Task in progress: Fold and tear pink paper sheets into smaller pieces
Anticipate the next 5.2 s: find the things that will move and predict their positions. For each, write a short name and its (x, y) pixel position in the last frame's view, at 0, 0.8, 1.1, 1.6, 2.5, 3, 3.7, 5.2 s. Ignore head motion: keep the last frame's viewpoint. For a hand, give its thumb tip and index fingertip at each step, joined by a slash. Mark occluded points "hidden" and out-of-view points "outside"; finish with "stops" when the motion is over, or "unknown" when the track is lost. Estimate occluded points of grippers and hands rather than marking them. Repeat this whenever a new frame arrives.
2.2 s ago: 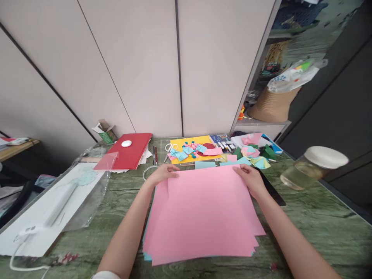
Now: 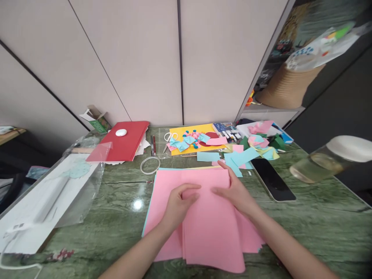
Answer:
pink paper sheet: (210, 219) (210, 219) (210, 219) (210, 219) (199, 237) (202, 201) (202, 194) (200, 189)
left hand: (198, 195)/(200, 187) (195, 195)/(197, 184) (196, 195)/(196, 183) (195, 195)/(195, 182) (202, 214)/(206, 182) (173, 188)/(176, 171) (173, 182)/(173, 176) (174, 183)/(172, 177)
right hand: (213, 187)/(219, 162) (222, 179)/(219, 169) (222, 179)/(219, 172) (222, 179)/(221, 173) (230, 172)/(212, 182) (225, 177)/(223, 169) (231, 173)/(230, 168) unknown

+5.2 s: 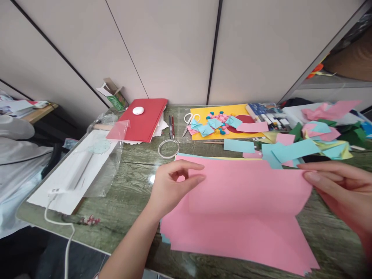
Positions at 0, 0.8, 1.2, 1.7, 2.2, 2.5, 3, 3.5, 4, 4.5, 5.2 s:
left hand: (203, 178)/(201, 170) (201, 175)/(199, 167) (200, 173)/(199, 166) (199, 171)/(197, 163) (195, 170)/(192, 163) (196, 171)/(193, 163) (199, 174)/(196, 166) (200, 174)/(197, 166) (201, 172)/(198, 166) stops

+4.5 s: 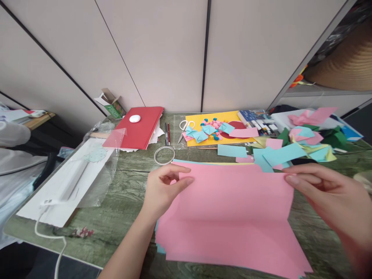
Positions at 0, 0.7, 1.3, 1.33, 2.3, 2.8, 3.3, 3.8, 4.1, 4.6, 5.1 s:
pink paper sheet: (232, 197) (232, 197) (235, 203) (235, 204) (232, 206) (233, 207) (235, 210) (230, 210) stops
left hand: (192, 179)/(189, 173) (191, 177)/(188, 171) (191, 177)/(189, 173) (191, 177)/(189, 172) (191, 183)/(199, 176) (202, 199)/(205, 188) (209, 252)/(203, 189) (206, 242)/(202, 189) (208, 249)/(203, 189) (209, 248)/(202, 188) (194, 244)/(205, 191)
right hand: (283, 179)/(284, 172) (284, 180)/(284, 174) (280, 182)/(280, 178) (279, 182)/(278, 178) (256, 183)/(251, 184) (255, 181)/(251, 185) (271, 180)/(266, 170) outside/(200, 241) outside/(221, 243) outside/(284, 273) outside/(294, 277)

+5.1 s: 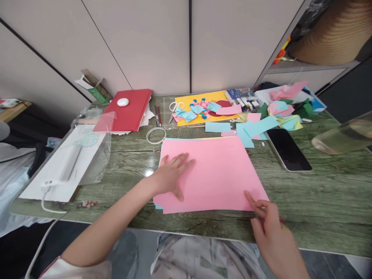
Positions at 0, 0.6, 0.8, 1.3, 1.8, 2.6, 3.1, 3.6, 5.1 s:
pink paper sheet: (212, 172) (212, 172) (213, 172) (213, 173) (212, 172) (212, 172) (211, 173) (211, 173) (217, 180)
right hand: (257, 217)/(256, 208) (210, 222)/(199, 206) (230, 219)/(221, 209) (265, 219)/(262, 210) (260, 218)/(258, 207) (250, 216)/(244, 208) (275, 211)/(277, 204) (224, 202)/(217, 195) (236, 154)/(242, 158)

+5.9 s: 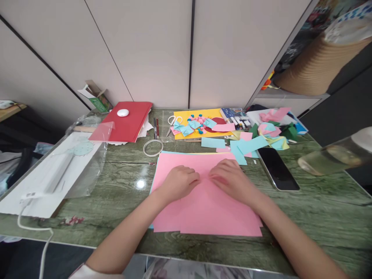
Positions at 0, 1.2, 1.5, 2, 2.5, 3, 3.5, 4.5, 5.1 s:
pink paper sheet: (216, 205) (210, 193) (213, 198) (203, 197) (204, 192) (199, 213) (209, 200) (200, 209) (221, 187)
left hand: (198, 180)/(195, 182) (192, 174)/(189, 177) (198, 178)/(195, 180) (193, 175)/(190, 177) (187, 172)/(184, 175) (200, 180)/(203, 179) (189, 174)/(192, 178) (197, 180)/(199, 181) (174, 162)/(176, 164)
right hand: (215, 178)/(213, 178) (235, 167)/(233, 165) (219, 175)/(217, 177) (226, 174)/(224, 177) (235, 167)/(231, 166) (211, 180)/(210, 183) (224, 171)/(223, 174) (213, 178)/(213, 180) (240, 163)/(239, 165)

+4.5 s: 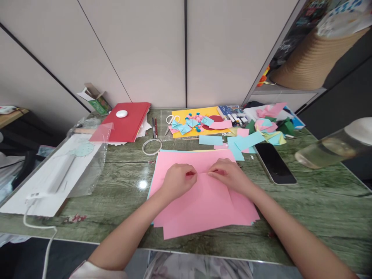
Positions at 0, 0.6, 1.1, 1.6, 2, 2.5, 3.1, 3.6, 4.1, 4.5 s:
pink paper sheet: (198, 203) (218, 182) (210, 186) (215, 198) (204, 175) (212, 158) (192, 132) (222, 145) (217, 163) (217, 161)
left hand: (194, 175)/(196, 176) (172, 159)/(174, 161) (189, 165)/(190, 161) (196, 171)/(196, 166) (180, 157)/(178, 152) (179, 156)/(177, 149) (223, 89)/(238, 52) (223, 114)/(228, 102) (209, 114)/(213, 110) (213, 121)/(218, 116)
right hand: (210, 173)/(210, 175) (236, 158)/(235, 161) (225, 161)/(222, 159) (220, 170)/(218, 173) (244, 160)/(243, 161) (240, 145)/(243, 144) (235, 91)/(230, 94) (246, 100)/(228, 108) (242, 109)/(227, 109) (238, 113)/(226, 122)

